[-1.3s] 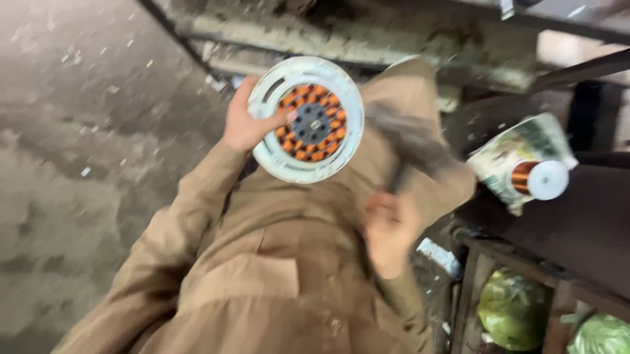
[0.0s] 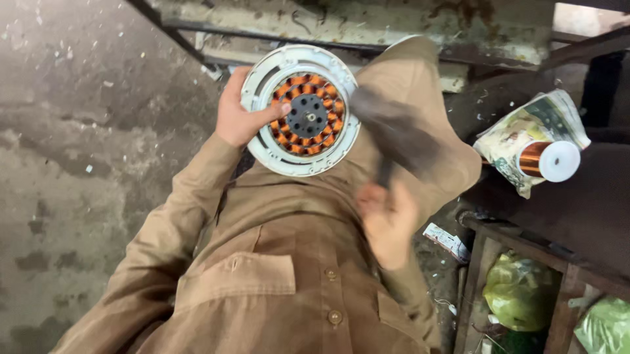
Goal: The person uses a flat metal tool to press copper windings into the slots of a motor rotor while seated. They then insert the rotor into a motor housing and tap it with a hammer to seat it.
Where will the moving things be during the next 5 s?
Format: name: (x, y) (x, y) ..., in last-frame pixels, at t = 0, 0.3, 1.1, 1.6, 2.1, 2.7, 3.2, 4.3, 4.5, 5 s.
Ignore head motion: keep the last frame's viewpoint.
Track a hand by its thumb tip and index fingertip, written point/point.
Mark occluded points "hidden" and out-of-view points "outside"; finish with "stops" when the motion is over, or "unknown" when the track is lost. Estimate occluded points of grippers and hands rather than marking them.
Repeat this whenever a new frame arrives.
white round motor housing: (301, 111) (302, 121) (295, 119) (294, 116) (297, 132) (295, 131) (288, 135) (298, 133) stops
rotor with copper windings: (307, 115) (307, 123) (298, 119) (299, 121) (303, 138) (300, 138) (293, 142) (302, 139) stops
metal hammer: (391, 152) (352, 144) (337, 145) (423, 168) (361, 172) (352, 193) (341, 172) (387, 174) (390, 187) (384, 176)
left hand: (285, 115)/(268, 80) (285, 110)/(267, 83) (284, 116)/(265, 86) (268, 106)/(252, 89) (298, 117)/(292, 89) (294, 119)/(287, 92) (293, 120)/(290, 89) (291, 117)/(288, 93) (275, 138)/(286, 96) (282, 91)/(283, 93)
right hand: (368, 195)/(363, 194) (348, 176)/(342, 188) (337, 174)/(331, 191) (397, 182)/(395, 186) (352, 182)/(355, 183) (325, 177)/(334, 167) (339, 179)/(346, 173) (375, 176)/(377, 191) (380, 189)/(380, 200) (380, 179)/(389, 184)

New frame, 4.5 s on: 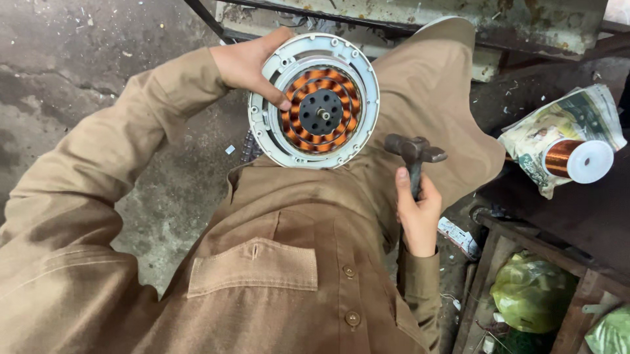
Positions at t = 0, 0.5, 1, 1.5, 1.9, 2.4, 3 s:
metal hammer: (414, 171) (406, 160) (398, 169) (394, 162) stops
left hand: (285, 106)/(300, 57) (297, 49)/(298, 54) (307, 55)/(301, 54) (315, 56)/(309, 55) (315, 60)/(302, 56) (311, 57)/(301, 57) (311, 55)/(301, 56)
right hand: (402, 173)/(400, 187) (401, 162)/(410, 170) (388, 173)/(403, 182) (319, 141)/(298, 107) (309, 171)/(317, 148) (303, 182)/(303, 160) (376, 163)/(401, 165)

